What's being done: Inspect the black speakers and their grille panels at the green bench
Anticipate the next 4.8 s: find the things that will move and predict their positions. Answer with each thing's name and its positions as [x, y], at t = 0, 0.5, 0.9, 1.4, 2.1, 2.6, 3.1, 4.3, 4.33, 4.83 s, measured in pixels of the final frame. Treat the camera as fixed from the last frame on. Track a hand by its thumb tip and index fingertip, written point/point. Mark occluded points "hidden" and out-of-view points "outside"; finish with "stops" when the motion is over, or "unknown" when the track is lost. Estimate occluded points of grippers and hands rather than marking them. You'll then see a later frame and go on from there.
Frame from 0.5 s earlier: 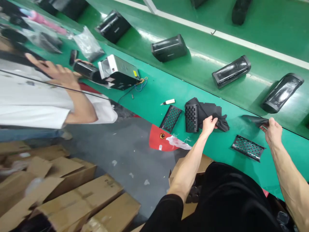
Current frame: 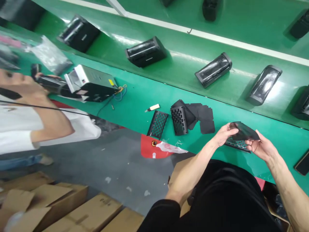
black perforated grille panel: [239, 144] [239, 144] [239, 138] [244, 143] [252, 146] [253, 145] [252, 144] [251, 144] stops
black fabric sheet: [244, 131] [243, 141] [238, 144] [244, 144] [251, 146] [252, 145] [251, 144] [250, 144] stops
left hand: [240, 132]/[238, 126] [240, 138]/[236, 141] [228, 138]/[227, 133] [234, 134]/[229, 134] [238, 136]/[233, 133] [238, 137]/[234, 132] [237, 136]/[233, 131] [236, 135]/[232, 131] stops
right hand: [252, 130]/[248, 135] [251, 142]/[249, 146] [248, 144]/[251, 144] [258, 140]/[259, 143] [269, 147]/[269, 144] [271, 144]/[270, 144] [272, 143]/[270, 143] [269, 142]/[269, 142] stops

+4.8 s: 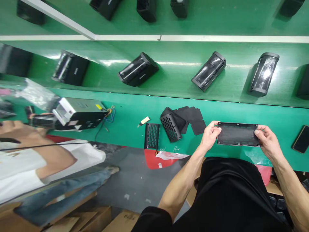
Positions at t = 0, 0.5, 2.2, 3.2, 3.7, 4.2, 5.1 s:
black perforated grille panel: [238, 134] [238, 133] [227, 133] [238, 129] [235, 128] [228, 131] [229, 140]
black fabric sheet: [238, 134] [238, 133] [227, 133] [238, 129] hidden hidden hidden
black speaker: [304, 82] [304, 82] hidden [276, 144] [241, 139] [229, 138] [235, 159]
left hand: [222, 128]/[221, 126] [220, 124]/[220, 124] [216, 120]/[241, 123] [226, 118]/[250, 126] [230, 122]/[251, 111] [222, 124]/[235, 106] [221, 126]/[240, 126]

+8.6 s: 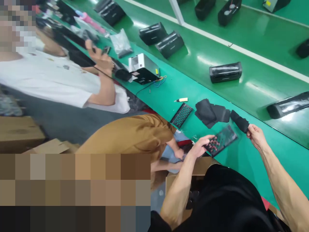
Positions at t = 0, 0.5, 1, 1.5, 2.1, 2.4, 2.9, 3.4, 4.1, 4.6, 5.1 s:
black perforated grille panel: [221, 140] [249, 162] [249, 162] [249, 162] [249, 162] [250, 165] [259, 164] [281, 169] [283, 168] [281, 167] [281, 166]
black fabric sheet: [240, 121] [258, 131] [272, 136] [263, 157] [250, 165] [248, 164] [254, 164] [272, 167] [273, 167] [272, 165] [271, 165]
left hand: [213, 135]/[215, 134] [258, 138]/[254, 136] [231, 117]/[230, 118] [262, 146]/[255, 148] [246, 158]/[249, 157] [243, 155]/[246, 147] [249, 151]/[244, 149] [262, 150]/[256, 147] [258, 147]/[255, 146] [259, 147]/[254, 146] [262, 147]/[255, 145]
right hand: [247, 123]/[246, 129] [260, 133]/[260, 139] [282, 140]/[277, 142] [277, 159]/[276, 163] [252, 168]/[251, 172] [254, 169]/[258, 170] [266, 162]/[265, 166] [287, 173]/[284, 168] [288, 173]/[286, 169] [286, 172]/[284, 168] [286, 171]/[283, 167]

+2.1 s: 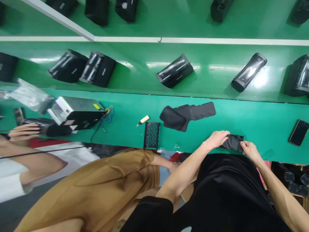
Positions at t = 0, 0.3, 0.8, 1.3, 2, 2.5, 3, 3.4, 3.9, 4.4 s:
black perforated grille panel: [231, 145] [231, 143] [233, 140] [239, 139] [241, 138] [241, 137] [240, 137] [239, 136] stops
black fabric sheet: [233, 142] [232, 142] [233, 141] [239, 139] [240, 138] [240, 137] [239, 137] stops
left hand: [227, 138]/[230, 136] [224, 137]/[224, 129] [225, 132]/[221, 132] [226, 129]/[224, 127] [223, 127]/[224, 127] [225, 127]/[224, 127] [226, 126]/[223, 126] [223, 128]/[223, 126] [221, 130]/[223, 126] [221, 130]/[223, 126]
right hand: [237, 142]/[239, 146] [240, 142]/[244, 141] [242, 133]/[245, 136] [253, 136]/[253, 132] [255, 135]/[255, 131] [254, 135]/[254, 131] [253, 134]/[252, 131] [252, 134]/[252, 130] stops

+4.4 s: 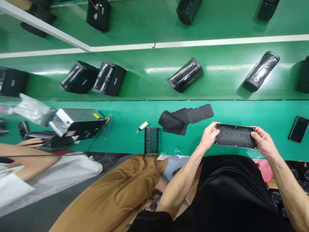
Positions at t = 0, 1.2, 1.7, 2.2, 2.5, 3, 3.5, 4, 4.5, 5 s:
black perforated grille panel: [236, 136] [233, 111] [235, 121] [233, 127] [231, 123] [233, 126] [233, 124] [237, 126] [241, 128] [245, 130]
black fabric sheet: [236, 136] [233, 111] [235, 121] [233, 127] [231, 123] hidden hidden hidden hidden hidden
black speaker: [304, 76] hidden hidden [277, 127] [277, 128] [235, 136] [234, 129] [229, 127] [231, 152] [254, 119]
left hand: [220, 131]/[222, 127] [222, 103]/[244, 105] [224, 114]/[247, 116] [220, 114]/[246, 123] [220, 114]/[240, 118] [225, 123]/[245, 105] [231, 121]/[246, 105] [215, 116]/[225, 84] [209, 130]/[217, 82] [223, 117]/[237, 113]

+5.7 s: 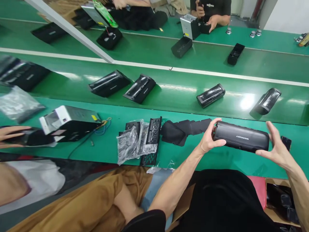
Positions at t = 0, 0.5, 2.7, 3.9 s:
black perforated grille panel: [154, 131] [154, 131] [199, 130] [224, 148]
black fabric sheet: [200, 126] [200, 126] hidden [208, 125]
left hand: [227, 143]/[222, 119] [226, 132]/[222, 124] [195, 140]/[195, 139] [199, 128]/[199, 130]
right hand: [252, 149]/[262, 123] [253, 142]/[252, 135] [250, 133]/[253, 136] [213, 126]/[216, 128]

